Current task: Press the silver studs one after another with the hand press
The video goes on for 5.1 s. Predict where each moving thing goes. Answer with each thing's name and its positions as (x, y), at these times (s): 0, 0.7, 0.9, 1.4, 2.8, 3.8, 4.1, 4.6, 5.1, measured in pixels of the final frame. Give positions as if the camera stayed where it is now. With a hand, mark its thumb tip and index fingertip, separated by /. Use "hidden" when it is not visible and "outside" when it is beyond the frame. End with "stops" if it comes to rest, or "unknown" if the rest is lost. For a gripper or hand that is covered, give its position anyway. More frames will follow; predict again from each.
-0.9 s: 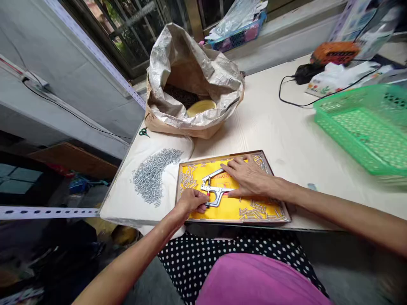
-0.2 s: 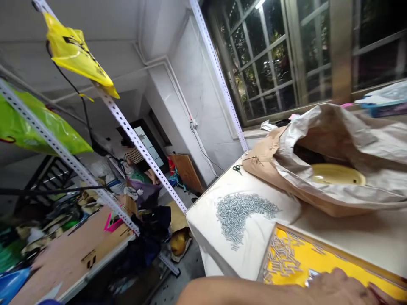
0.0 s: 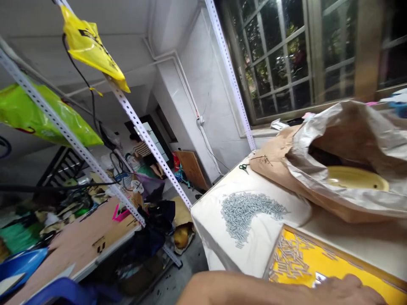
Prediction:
silver hand press pliers: (320, 281) (344, 301) (344, 303) (350, 294) outside outside outside outside outside

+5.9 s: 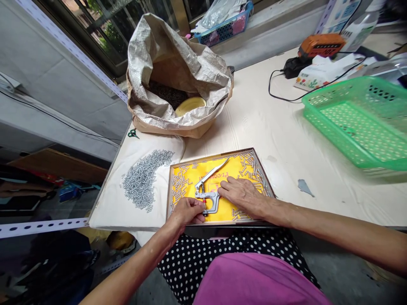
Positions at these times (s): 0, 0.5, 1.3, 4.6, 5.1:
left hand: (209, 204)/(205, 208) (209, 204)/(205, 210) (217, 194)/(216, 176) (205, 200)/(206, 194) unknown
right hand: (225, 194)/(222, 196) (222, 197)/(215, 170) (223, 187)/(218, 179) unknown

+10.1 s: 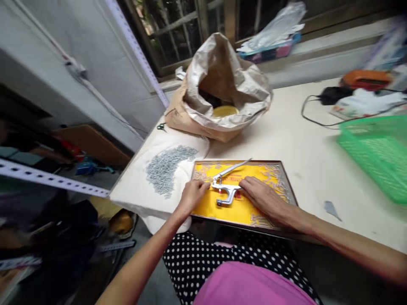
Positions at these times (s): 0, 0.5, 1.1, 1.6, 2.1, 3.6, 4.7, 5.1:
silver hand press pliers: (227, 187) (241, 169) (237, 190) (234, 195) stops
left hand: (209, 182)/(208, 193) (220, 200)/(215, 203) (171, 170)/(172, 172) (171, 173)/(172, 175) (173, 171)/(170, 168) (226, 198)/(222, 200) (227, 204)/(224, 205) (230, 207)/(224, 208)
right hand: (244, 191)/(246, 197) (260, 174)/(258, 177) (252, 194)/(251, 197) (248, 196)/(246, 200) (231, 186)/(229, 183) (252, 196)/(251, 196) (254, 199)/(245, 197) (253, 200)/(245, 198)

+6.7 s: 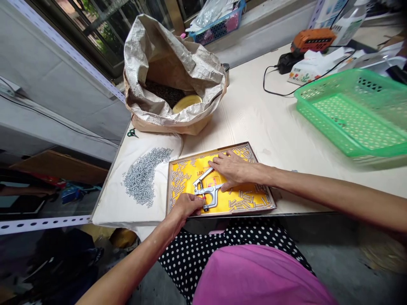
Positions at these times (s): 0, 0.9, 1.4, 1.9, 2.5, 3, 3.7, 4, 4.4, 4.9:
silver hand press pliers: (209, 189) (212, 183) (213, 179) (200, 181) (186, 171) (205, 176) (224, 173) (209, 184) stops
left hand: (206, 201)/(202, 207) (216, 190)/(208, 177) (215, 181)/(208, 174) (161, 194)/(165, 191) (153, 200)/(155, 202) (150, 197)/(156, 194) (185, 182)/(189, 185) (190, 187)/(189, 186) (200, 193)/(198, 197) (200, 195)/(200, 199)
right hand: (220, 189)/(212, 168) (220, 182)/(215, 172) (216, 178)/(218, 174) (211, 181)/(215, 182) (196, 174)/(200, 174) (219, 180)/(221, 179) (241, 179)/(241, 179) (226, 183)/(226, 188) (223, 183)/(222, 187) (220, 181)/(220, 185)

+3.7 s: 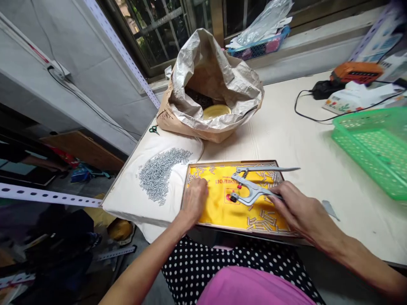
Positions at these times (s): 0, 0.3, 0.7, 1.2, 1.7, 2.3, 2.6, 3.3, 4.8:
silver hand press pliers: (251, 187) (231, 195) (227, 195) (225, 194) (225, 195) (226, 197) (226, 197) (227, 197) (211, 181)
left hand: (204, 187)/(207, 191) (212, 193)/(209, 193) (220, 202)/(216, 206) (218, 204)/(218, 208) (222, 207)/(217, 208) (227, 210)/(219, 211) (228, 210)/(219, 212) (222, 205)/(218, 208) (187, 183)/(189, 186)
right hand: (271, 197)/(269, 197) (251, 197)/(249, 203) (245, 197)/(242, 200) (241, 194)/(239, 198) (239, 196)/(239, 199) (232, 172)/(231, 174) (231, 186)/(231, 174) (239, 201)/(237, 184) (229, 187)/(229, 190)

